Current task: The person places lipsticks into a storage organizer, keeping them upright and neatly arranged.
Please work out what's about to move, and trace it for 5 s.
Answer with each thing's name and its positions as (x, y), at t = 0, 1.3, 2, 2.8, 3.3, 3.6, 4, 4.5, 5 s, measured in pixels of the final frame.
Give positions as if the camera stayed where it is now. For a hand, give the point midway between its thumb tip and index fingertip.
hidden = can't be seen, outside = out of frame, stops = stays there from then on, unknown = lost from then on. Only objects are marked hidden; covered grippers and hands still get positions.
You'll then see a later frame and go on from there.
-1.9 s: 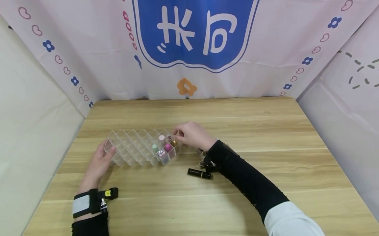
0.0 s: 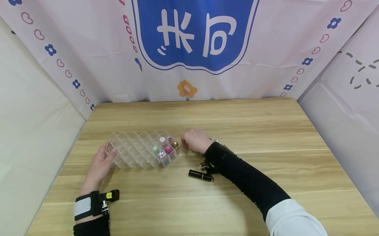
dusty pink lipstick: (184, 142) (182, 140) (183, 134) (180, 133) (173, 134) (166, 137) (160, 140) (154, 143) (150, 145)
right hand: (183, 146) (177, 143) (177, 136) (174, 130) (166, 133) (160, 138) (154, 141) (148, 144) (145, 146)

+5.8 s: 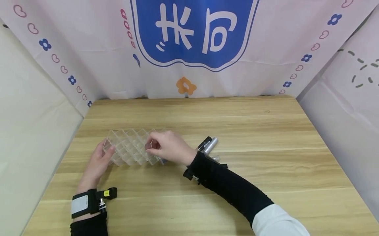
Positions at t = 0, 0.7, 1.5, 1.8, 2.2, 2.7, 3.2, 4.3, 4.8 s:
black lipstick with clear cap: (204, 144) (204, 144) (204, 144) (204, 144) (204, 144) (204, 144) (204, 144) (204, 144) (198, 151)
right hand: (143, 149) (143, 152) (143, 154) (143, 154) (144, 151) (155, 145) (169, 142) (189, 148) (191, 151)

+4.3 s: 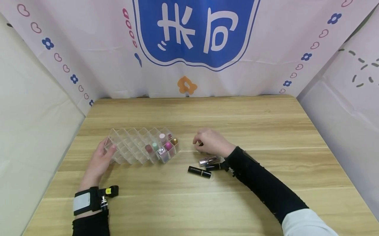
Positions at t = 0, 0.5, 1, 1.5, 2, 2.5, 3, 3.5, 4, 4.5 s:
black lipstick with clear cap: (201, 144) (201, 146) (200, 147) (200, 146) (200, 140) (197, 138) (191, 131) (180, 124) (171, 123) (168, 124)
matte silver lipstick tube: (213, 143) (213, 143) (213, 143) (213, 143) (213, 143) (213, 143) (213, 143) (199, 142) (195, 141) (202, 130)
right hand: (190, 147) (193, 150) (193, 150) (192, 149) (193, 143) (190, 137) (185, 128) (175, 121) (167, 120) (163, 121)

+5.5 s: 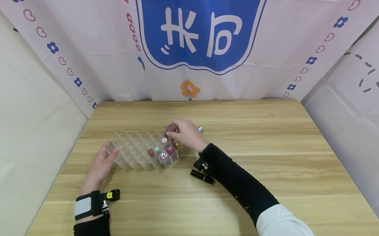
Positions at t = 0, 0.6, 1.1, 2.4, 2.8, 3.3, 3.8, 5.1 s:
matte silver lipstick tube: (200, 130) (196, 127) (193, 126) hidden (182, 129) (185, 126) stops
right hand: (162, 131) (161, 132) (161, 134) (171, 126) (176, 125) (181, 123) (184, 123) (188, 128)

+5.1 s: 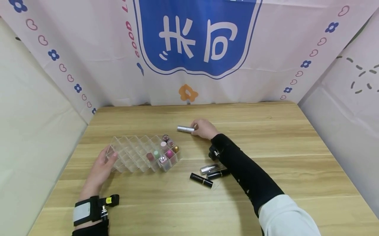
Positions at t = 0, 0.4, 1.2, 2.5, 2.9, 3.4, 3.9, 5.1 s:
matte silver lipstick tube: (186, 130) (187, 129) (186, 130) (162, 130) (161, 134) (160, 137) (159, 139) (159, 141)
right hand: (186, 131) (187, 130) (180, 127) (155, 126) (153, 130) (152, 135) (151, 138) (151, 141)

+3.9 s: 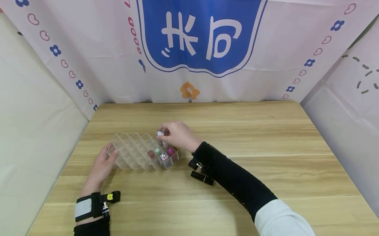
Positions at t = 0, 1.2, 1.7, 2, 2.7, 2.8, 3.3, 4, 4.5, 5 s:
right hand: (153, 136) (152, 139) (153, 139) (153, 138) (162, 138) (164, 138) (176, 140) (188, 148) (195, 155) (206, 161)

